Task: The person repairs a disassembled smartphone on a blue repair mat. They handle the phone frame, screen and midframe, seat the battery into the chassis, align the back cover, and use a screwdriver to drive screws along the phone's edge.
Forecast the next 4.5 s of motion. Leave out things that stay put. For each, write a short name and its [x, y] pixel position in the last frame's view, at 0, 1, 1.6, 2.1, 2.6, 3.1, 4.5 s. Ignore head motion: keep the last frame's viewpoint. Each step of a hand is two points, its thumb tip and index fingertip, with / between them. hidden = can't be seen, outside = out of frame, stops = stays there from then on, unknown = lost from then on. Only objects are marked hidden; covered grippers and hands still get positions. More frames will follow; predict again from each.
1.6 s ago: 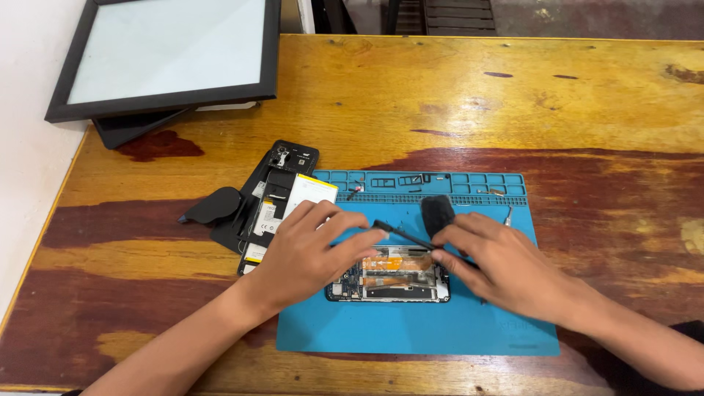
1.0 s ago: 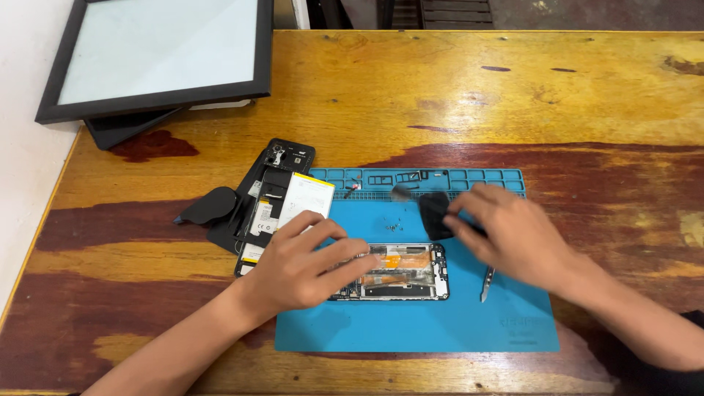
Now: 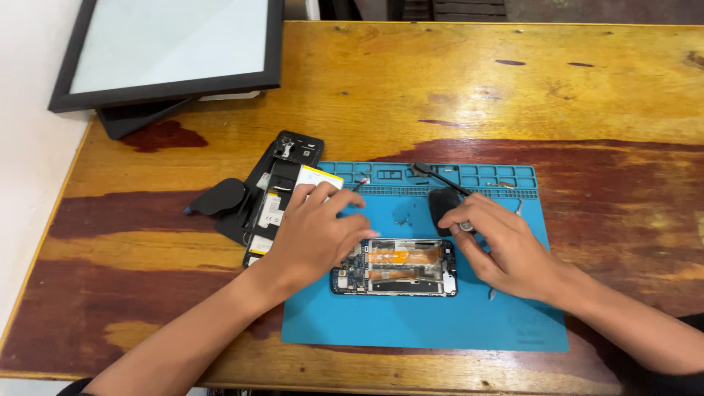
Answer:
silver precision screwdriver: [466, 227] hidden [472, 262] [475, 252] [497, 246] [503, 266] hidden
white phone battery with yellow edges: [316, 183] [312, 202] [389, 240] [403, 250] [413, 225] [421, 245] [408, 276]
left hand: [372, 236]/[362, 231] [328, 193]/[308, 160] [373, 234]/[367, 190] [380, 238]/[381, 225] [369, 230]/[373, 226] [389, 294]/[390, 264] [364, 314]/[379, 254]
right hand: [456, 232]/[447, 223] [438, 288]/[429, 278] [431, 259]/[431, 222] [438, 247]/[432, 228] [456, 237]/[454, 214] [461, 250]/[455, 238] [423, 315]/[412, 247]

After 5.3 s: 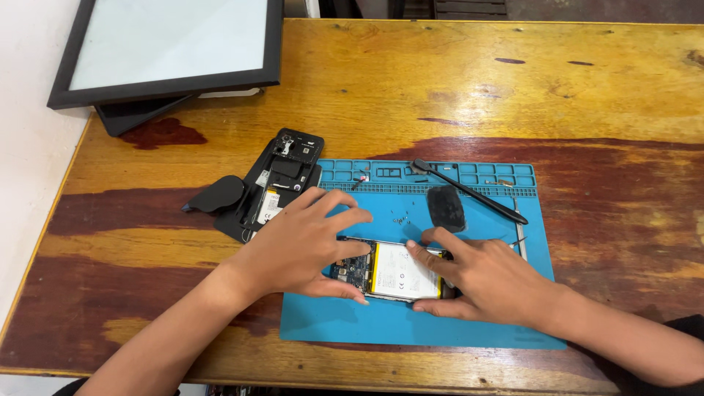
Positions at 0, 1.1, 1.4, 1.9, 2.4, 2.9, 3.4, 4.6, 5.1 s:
left hand: [363, 308]/[360, 252] [373, 302]/[354, 249] [374, 297]/[362, 250] [377, 298]/[365, 252] [359, 311]/[367, 254] [359, 317]/[360, 253] [360, 306]/[349, 250] [363, 303]/[356, 252] [349, 302]/[347, 254]
right hand: [420, 312]/[410, 244] [412, 310]/[391, 260] [416, 310]/[394, 259] [414, 309]/[402, 266] [419, 312]/[404, 267] [418, 314]/[404, 266] [412, 309]/[395, 266] stops

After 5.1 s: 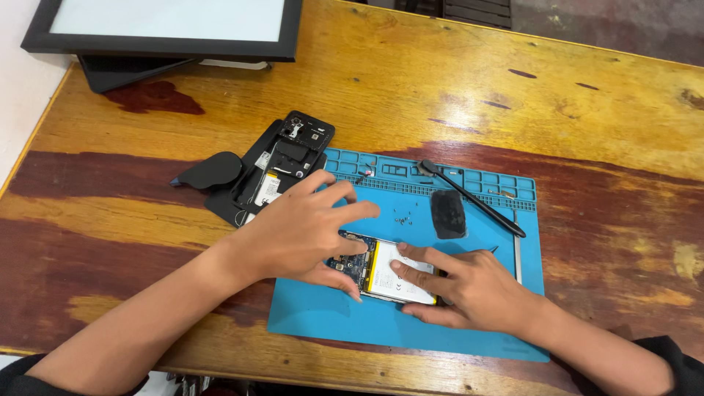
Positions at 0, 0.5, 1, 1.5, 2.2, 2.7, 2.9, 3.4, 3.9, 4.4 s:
silver precision screwdriver: hidden hidden hidden hidden hidden hidden hidden [497, 211] [487, 218] [483, 243]
left hand: [353, 302]/[354, 250] [363, 291]/[360, 246] [372, 291]/[349, 249] [343, 313]/[344, 240] [340, 313]/[330, 246] [339, 317]/[330, 245] [343, 314]/[344, 252] [359, 322]/[331, 257] [367, 233]/[370, 221] [387, 227]/[375, 223]
right hand: [412, 314]/[396, 264] [413, 311]/[398, 262] [415, 311]/[398, 263] [387, 314]/[371, 252] [360, 308]/[362, 260] [365, 311]/[366, 265] [371, 313]/[371, 267] [467, 207]/[483, 223] [471, 222]/[484, 209] [467, 254]/[483, 237]

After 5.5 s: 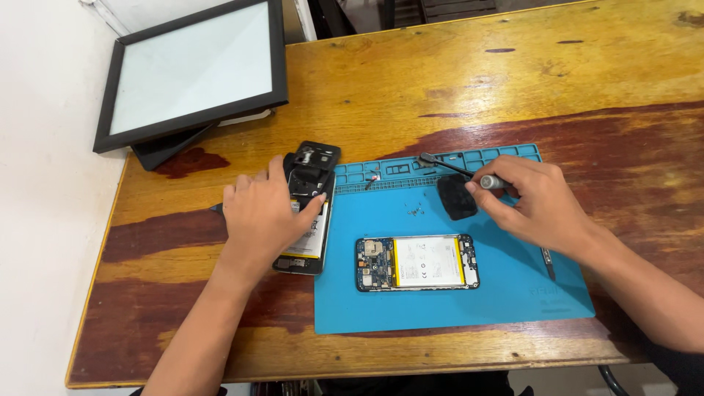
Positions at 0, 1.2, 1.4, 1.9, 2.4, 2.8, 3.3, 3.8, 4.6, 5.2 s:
silver precision screwdriver: [492, 183] [511, 216] [534, 193] [486, 208] [475, 224] [471, 227] [469, 226] [467, 241] [470, 251] [472, 246]
black phone midframe: [297, 196] [402, 222] [433, 204] [419, 230] [416, 258] [415, 261] stops
left hand: [319, 202]/[277, 161] [406, 257]/[402, 235] [384, 239]/[349, 154] [381, 259]/[369, 196] [373, 294]/[358, 223] [374, 307]/[358, 229] [376, 295]/[368, 231] [377, 283]/[368, 227] [371, 294]/[369, 230] [373, 294]/[369, 229]
right hand: [472, 188]/[479, 183] [470, 214]/[470, 200] [494, 187]/[484, 185] [459, 206]/[455, 194] [452, 239]/[449, 217] [453, 243]/[451, 227] [452, 242]/[450, 224] [461, 286]/[451, 222] stops

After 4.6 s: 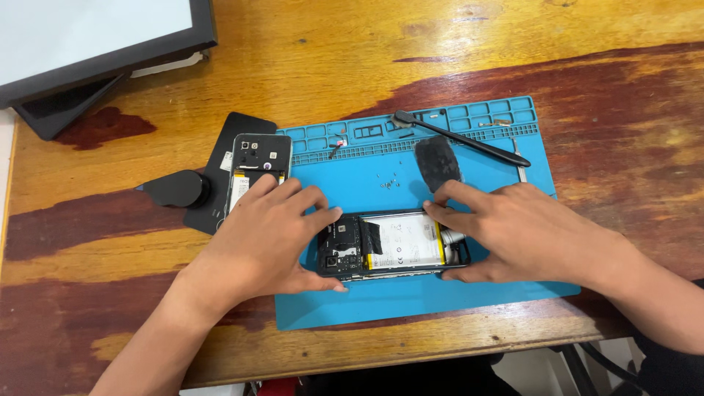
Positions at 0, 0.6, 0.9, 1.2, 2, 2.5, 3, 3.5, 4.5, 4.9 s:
silver precision screwdriver: [453, 236] [455, 232] [456, 231] [454, 234] [450, 237] [450, 234] [461, 214] [460, 223] [493, 159] [487, 169]
white phone battery with yellow edges: [404, 242] [404, 242] [404, 242] [404, 242] [404, 242] [404, 242] [396, 244] [397, 248] [411, 204] [414, 205]
black phone midframe: [392, 242] [389, 246] [390, 246] [389, 247] [391, 243] [390, 249] [379, 254] [380, 257] [394, 211] [396, 214]
open phone chassis with exposed circuit board: [392, 246] [390, 248] [390, 249] [390, 249] [390, 247] [390, 250] [382, 251] [384, 254] [396, 209] [398, 212]
left hand: [337, 296]/[332, 216] [338, 297]/[332, 216] [339, 294]/[334, 215] [342, 293]/[332, 218] [370, 286]/[363, 209] [368, 288]/[358, 217] [359, 283]/[333, 226] [357, 288]/[335, 233] [314, 178]/[356, 195] [335, 197]/[351, 174]
right hand: [450, 279]/[431, 205] [446, 277]/[432, 201] [449, 281]/[433, 203] [444, 280]/[435, 207] [447, 272]/[435, 207] [445, 282]/[436, 197] [447, 257]/[430, 200] [443, 262]/[429, 204] [465, 162]/[456, 183] [454, 186]/[441, 147]

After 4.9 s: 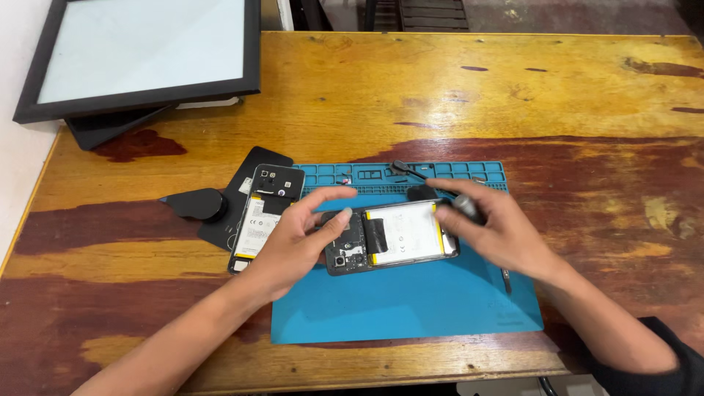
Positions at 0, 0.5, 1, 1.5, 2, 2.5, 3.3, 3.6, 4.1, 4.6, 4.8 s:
silver precision screwdriver: [466, 207] [437, 256] [432, 260] [434, 257] [430, 252] [432, 262] [438, 261] [435, 261] [434, 255] [432, 227] [450, 228]
white phone battery with yellow edges: [407, 233] [389, 271] [390, 270] [387, 269] [388, 271] [386, 282] stops
black phone midframe: [393, 236] [377, 271] [380, 267] [376, 266] [373, 268] [372, 283] [380, 271] [373, 273] [370, 275] [377, 279] [377, 279]
open phone chassis with exposed circuit board: [393, 239] [377, 273] [380, 268] [376, 267] [373, 269] [372, 284] [380, 272] [373, 274] [370, 276] [377, 280] [377, 280]
left hand: [346, 215]/[359, 201] [359, 318]/[365, 239] [357, 306]/[359, 242] [324, 309]/[334, 241] [321, 315]/[326, 245] [341, 266]/[331, 259] [364, 306]/[354, 243] [333, 316]/[319, 259] [332, 271]/[313, 231] [332, 236]/[326, 230] [334, 226]/[323, 222]
right hand: [440, 218]/[431, 188] [429, 309]/[413, 232] [426, 304]/[418, 248] [426, 303]/[419, 240] [422, 305]/[419, 240] [418, 314]/[410, 244] [436, 301]/[428, 247] [431, 303]/[423, 243] [434, 303]/[429, 246] [436, 239]/[421, 211] [433, 234]/[436, 214]

